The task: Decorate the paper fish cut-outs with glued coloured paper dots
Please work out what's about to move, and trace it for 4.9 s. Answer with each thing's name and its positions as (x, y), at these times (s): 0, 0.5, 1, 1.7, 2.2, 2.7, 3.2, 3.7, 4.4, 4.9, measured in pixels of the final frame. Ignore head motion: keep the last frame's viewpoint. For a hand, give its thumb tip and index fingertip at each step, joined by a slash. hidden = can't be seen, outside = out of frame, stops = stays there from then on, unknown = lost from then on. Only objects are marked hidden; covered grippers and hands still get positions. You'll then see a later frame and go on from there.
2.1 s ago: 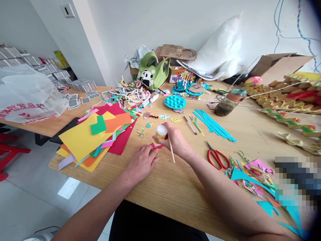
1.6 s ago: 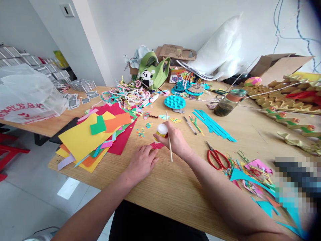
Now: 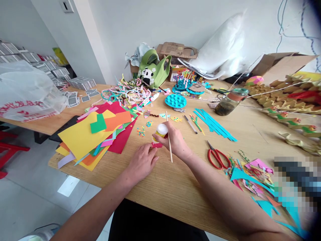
white glue bottle with yellow label: (161, 131) (163, 130) (162, 131) (164, 130) (162, 130) (164, 130) (162, 131) (162, 131) (167, 126) (171, 126)
thin wooden stick: (169, 137) (170, 137) (169, 138) (171, 136) (169, 136) (171, 136) (168, 138) (168, 137) (175, 134) (178, 133)
right hand: (154, 135)/(160, 130) (155, 135)/(162, 130) (154, 134)/(160, 129) (156, 133)/(162, 129) (154, 134)/(160, 129) (156, 133)/(162, 128) (154, 136)/(160, 131) (154, 134)/(160, 129) (157, 129)/(166, 126) (161, 128)/(169, 125)

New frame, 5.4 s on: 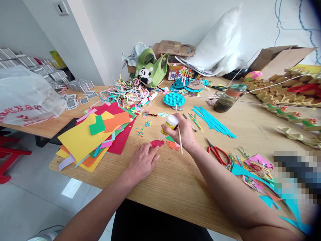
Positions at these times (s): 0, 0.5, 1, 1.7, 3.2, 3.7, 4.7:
white glue bottle with yellow label: (171, 123) (170, 126) (169, 127) stops
thin wooden stick: (179, 129) (177, 131) (176, 133) stops
right hand: (161, 125)/(169, 122) (160, 129)/(168, 126) (160, 131)/(167, 127) stops

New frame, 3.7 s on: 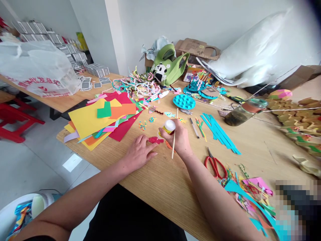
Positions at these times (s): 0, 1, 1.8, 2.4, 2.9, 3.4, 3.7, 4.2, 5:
white glue bottle with yellow label: (169, 127) (170, 127) (169, 127) (168, 128) (171, 127) (167, 128) (169, 128) (175, 124) (183, 121)
thin wooden stick: (175, 134) (176, 134) (175, 134) (173, 134) (176, 134) (173, 135) (174, 134) (181, 132) (194, 129)
right hand: (160, 128)/(167, 126) (161, 128)/(169, 126) (160, 128)/(167, 126) (160, 129)/(167, 126) (162, 127)/(169, 126) (160, 129)/(166, 127) (160, 129)/(167, 127) (166, 124)/(174, 124) (179, 117)/(183, 119)

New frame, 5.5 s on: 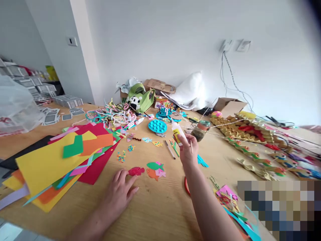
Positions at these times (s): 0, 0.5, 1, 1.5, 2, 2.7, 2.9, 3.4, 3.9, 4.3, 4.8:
white glue bottle with yellow label: (178, 135) (172, 132) (170, 135) stops
thin wooden stick: (191, 145) (174, 134) (173, 127) (150, 148) (149, 150) (148, 152) stops
right hand: (178, 134)/(183, 136) (171, 133)/(175, 132) (173, 125)/(174, 121) (139, 154)/(141, 163) (138, 160)/(140, 167) stops

